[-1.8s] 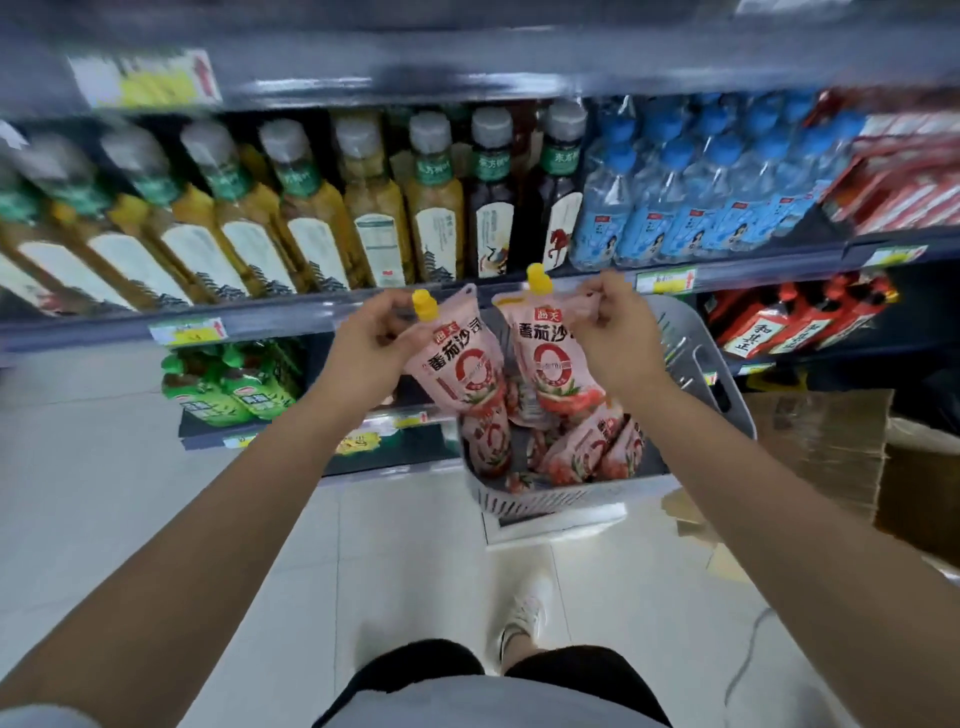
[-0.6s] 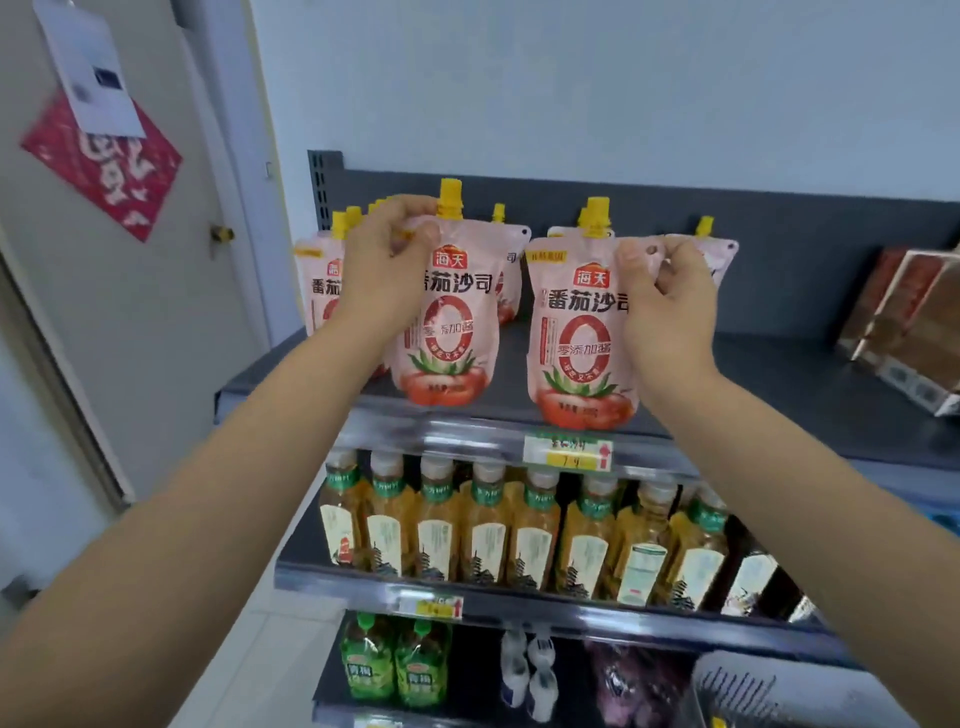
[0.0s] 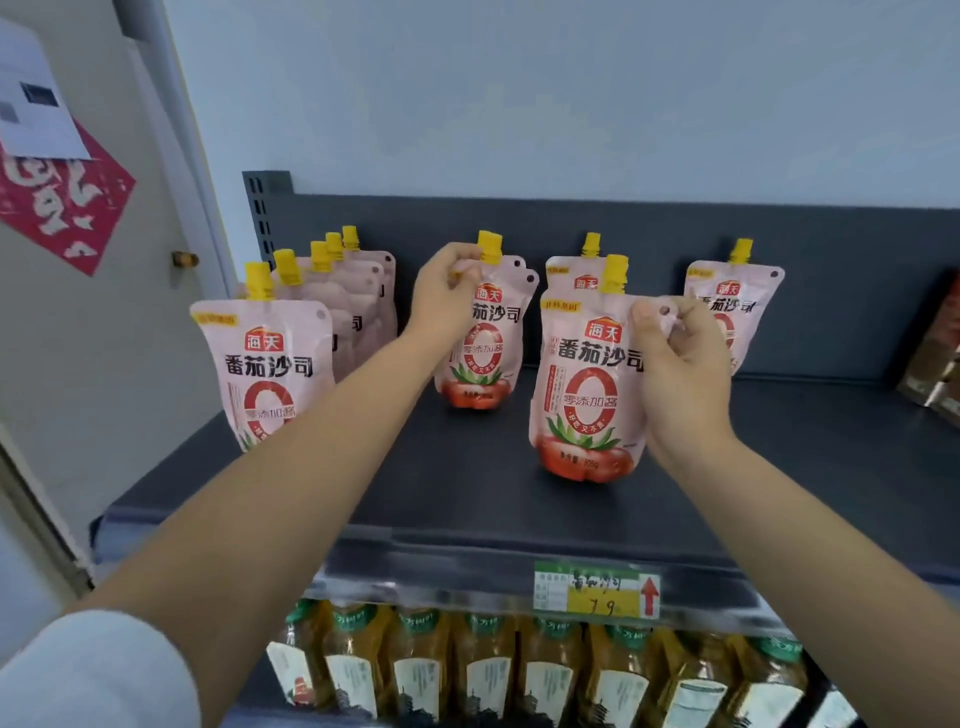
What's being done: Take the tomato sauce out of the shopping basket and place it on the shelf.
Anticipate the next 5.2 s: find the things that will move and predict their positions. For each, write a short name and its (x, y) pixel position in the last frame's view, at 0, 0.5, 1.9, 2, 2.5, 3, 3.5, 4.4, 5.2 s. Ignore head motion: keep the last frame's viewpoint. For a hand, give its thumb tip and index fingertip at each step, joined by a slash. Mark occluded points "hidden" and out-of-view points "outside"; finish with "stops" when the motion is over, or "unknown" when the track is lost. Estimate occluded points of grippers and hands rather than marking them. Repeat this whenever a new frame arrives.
pink tomato sauce pouch: (485, 336) (484, 325) (479, 332) (478, 335) (484, 337) (484, 332) (460, 267) stops
pink tomato sauce pouch: (591, 386) (553, 381) (569, 393) (568, 393) (570, 394) (573, 390) (549, 382) (481, 344) (479, 342)
left hand: (474, 269)/(488, 255) (477, 317)/(455, 252) (464, 257)/(471, 280) (463, 258)/(473, 284) (503, 294)/(486, 293) (499, 295)/(440, 294) (509, 461)/(516, 388) (467, 386)/(448, 325) (498, 403)/(444, 304)
right hand: (637, 300)/(639, 314) (585, 338)/(609, 316) (558, 438)/(607, 350) (559, 439)/(608, 353) (557, 440)/(601, 364) (561, 467)/(585, 372) (549, 449)/(561, 376) (482, 396)/(493, 336) (484, 421)/(495, 323)

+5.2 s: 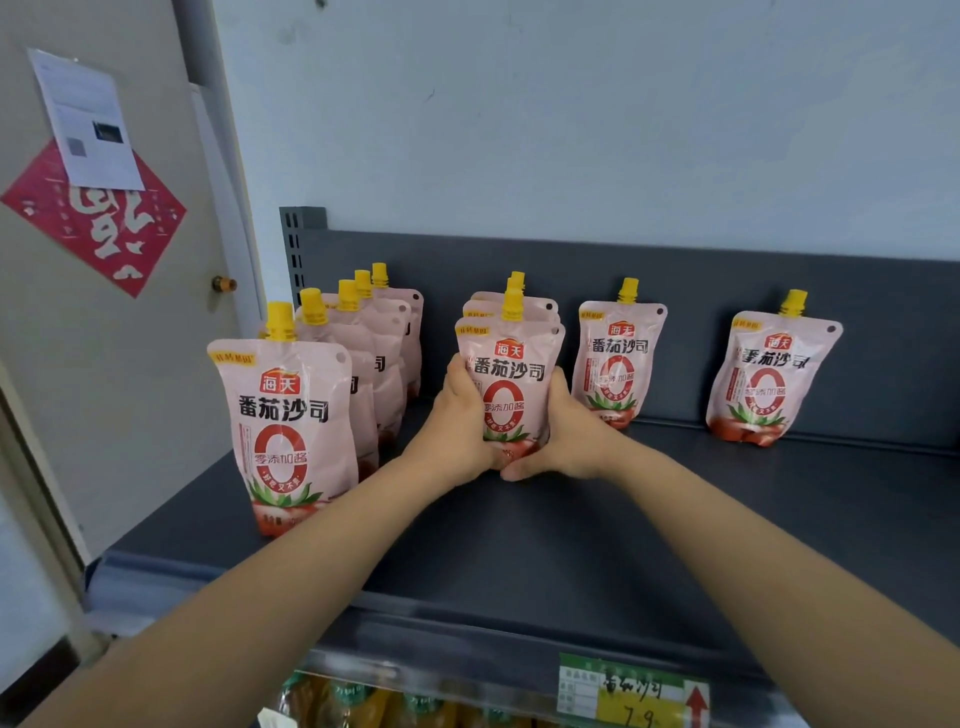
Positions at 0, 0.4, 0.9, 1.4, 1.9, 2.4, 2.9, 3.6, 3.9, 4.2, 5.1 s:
pink tomato sauce pouch: (507, 390) (507, 392) (484, 324) stops
left hand: (524, 455)/(471, 347) (520, 465)/(467, 350) (674, 574)/(567, 366) outside outside outside outside outside outside outside outside
right hand: (507, 474)/(523, 367) (511, 475)/(534, 386) (718, 501)/(773, 432) outside outside outside outside outside outside outside outside

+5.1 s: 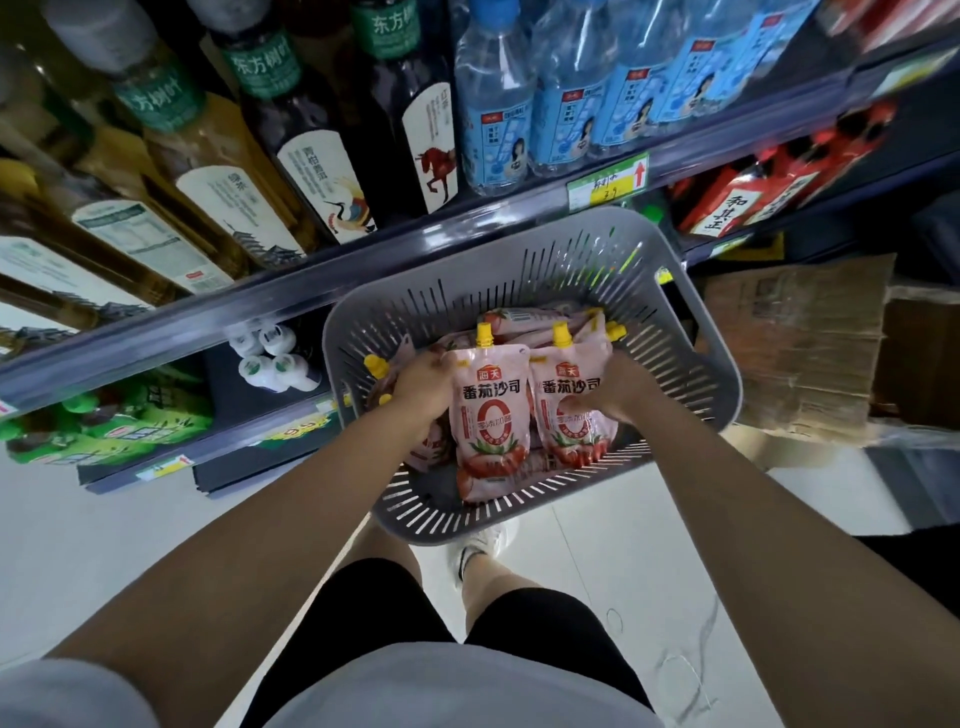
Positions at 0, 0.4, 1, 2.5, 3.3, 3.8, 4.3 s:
pink tomato sauce pouch: (490, 411) (505, 409) (216, 350) hidden hidden hidden hidden
pink tomato sauce pouch: (571, 401) (588, 398) (484, 354) hidden hidden hidden hidden
left hand: (449, 350)/(457, 365) (479, 349)/(481, 371) (116, 169)/(179, 247) unknown
right hand: (558, 409)/(596, 376) (573, 398)/(615, 389) (484, 336)/(550, 365) unknown

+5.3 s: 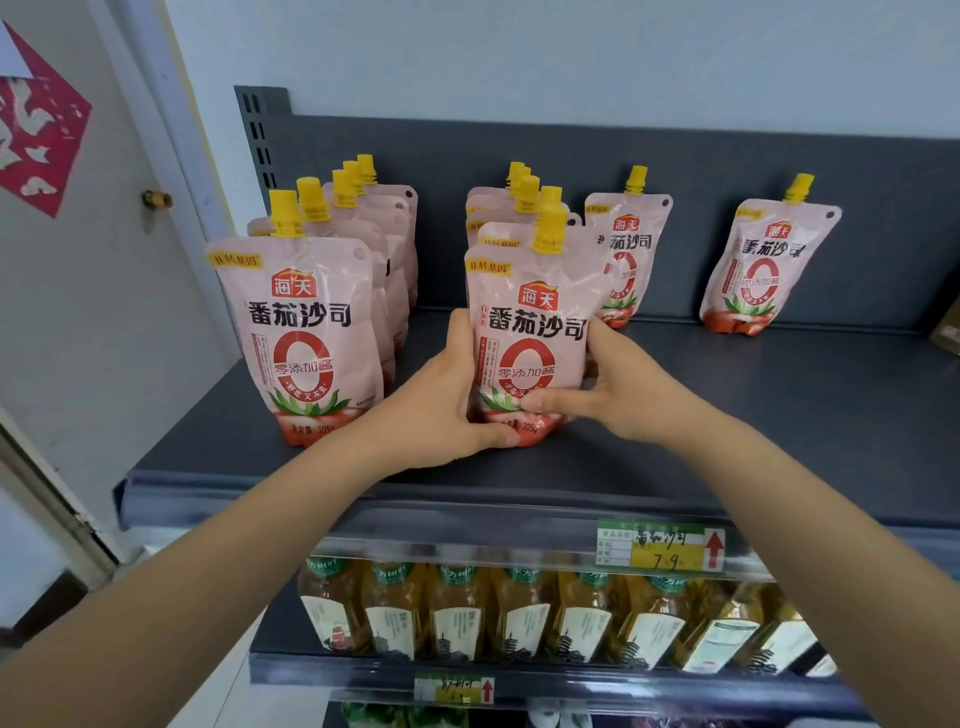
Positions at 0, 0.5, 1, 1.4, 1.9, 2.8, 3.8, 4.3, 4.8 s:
left hand: (532, 431)/(502, 319) (543, 417)/(468, 283) (805, 598)/(760, 437) outside outside outside outside unknown
right hand: (522, 405)/(532, 328) (561, 406)/(591, 339) (867, 542)/(949, 490) outside outside outside outside unknown

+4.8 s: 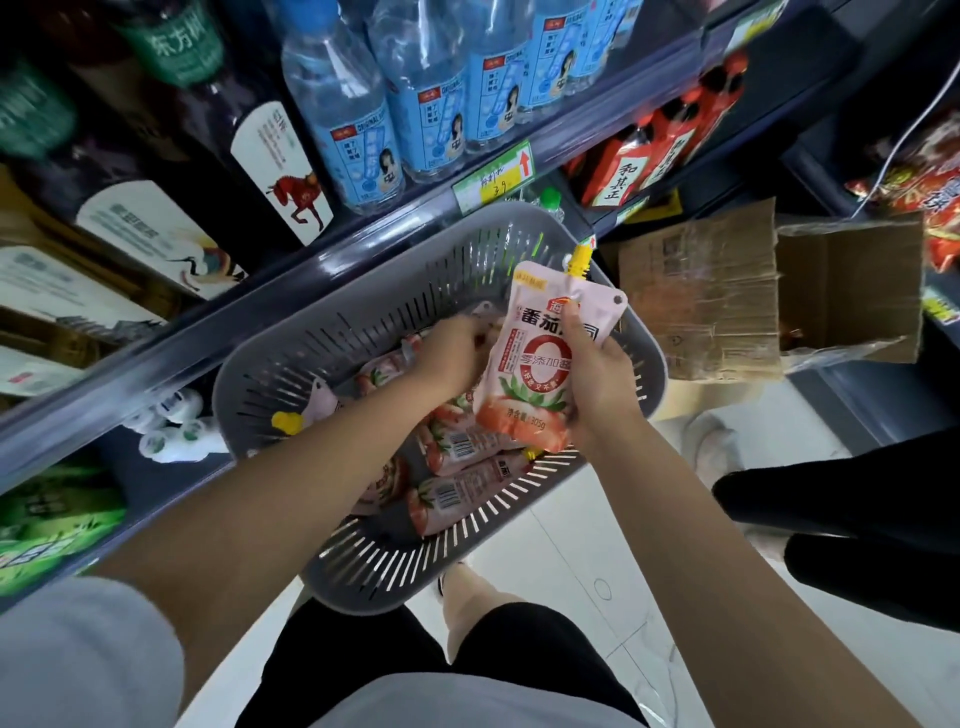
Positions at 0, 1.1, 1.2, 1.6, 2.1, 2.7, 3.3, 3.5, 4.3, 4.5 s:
pink tomato sauce pouch: (546, 357) (6, 579) outside hidden hidden hidden hidden hidden hidden hidden
pink tomato sauce pouch: (468, 393) outside outside hidden hidden hidden hidden hidden hidden hidden

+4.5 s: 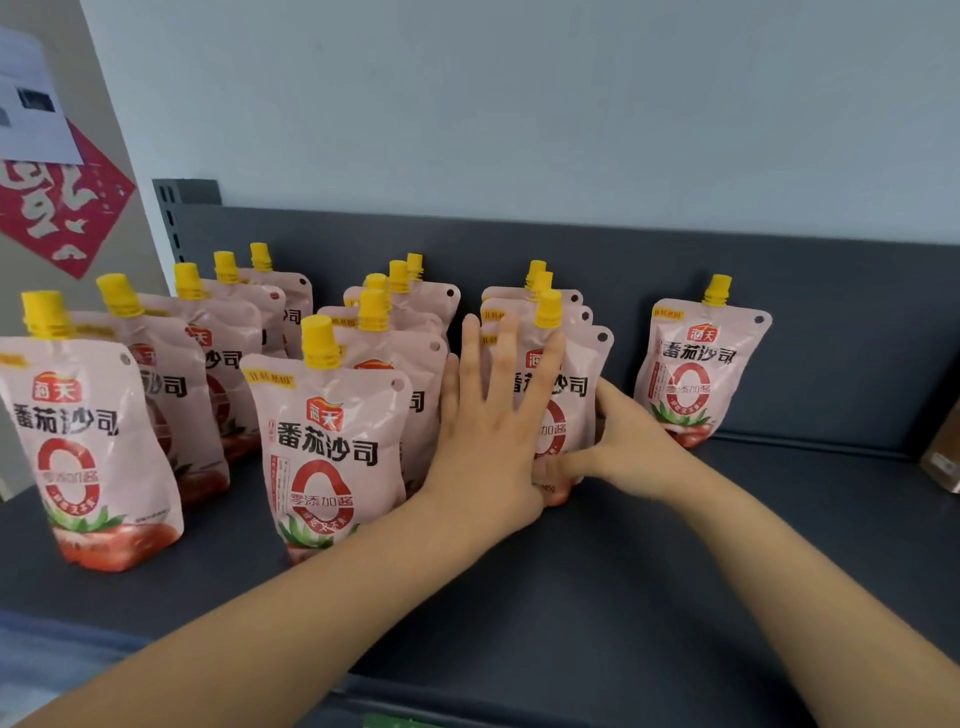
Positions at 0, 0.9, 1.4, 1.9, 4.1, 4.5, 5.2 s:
pink tomato sauce pouch: (561, 408) (548, 396) (541, 386) (541, 386) hidden hidden hidden
left hand: (564, 468)/(555, 318) (546, 470)/(556, 332) (583, 505)/(563, 350) outside outside outside outside
right hand: (534, 468)/(540, 382) (522, 469)/(551, 400) (636, 507)/(691, 411) outside outside outside outside

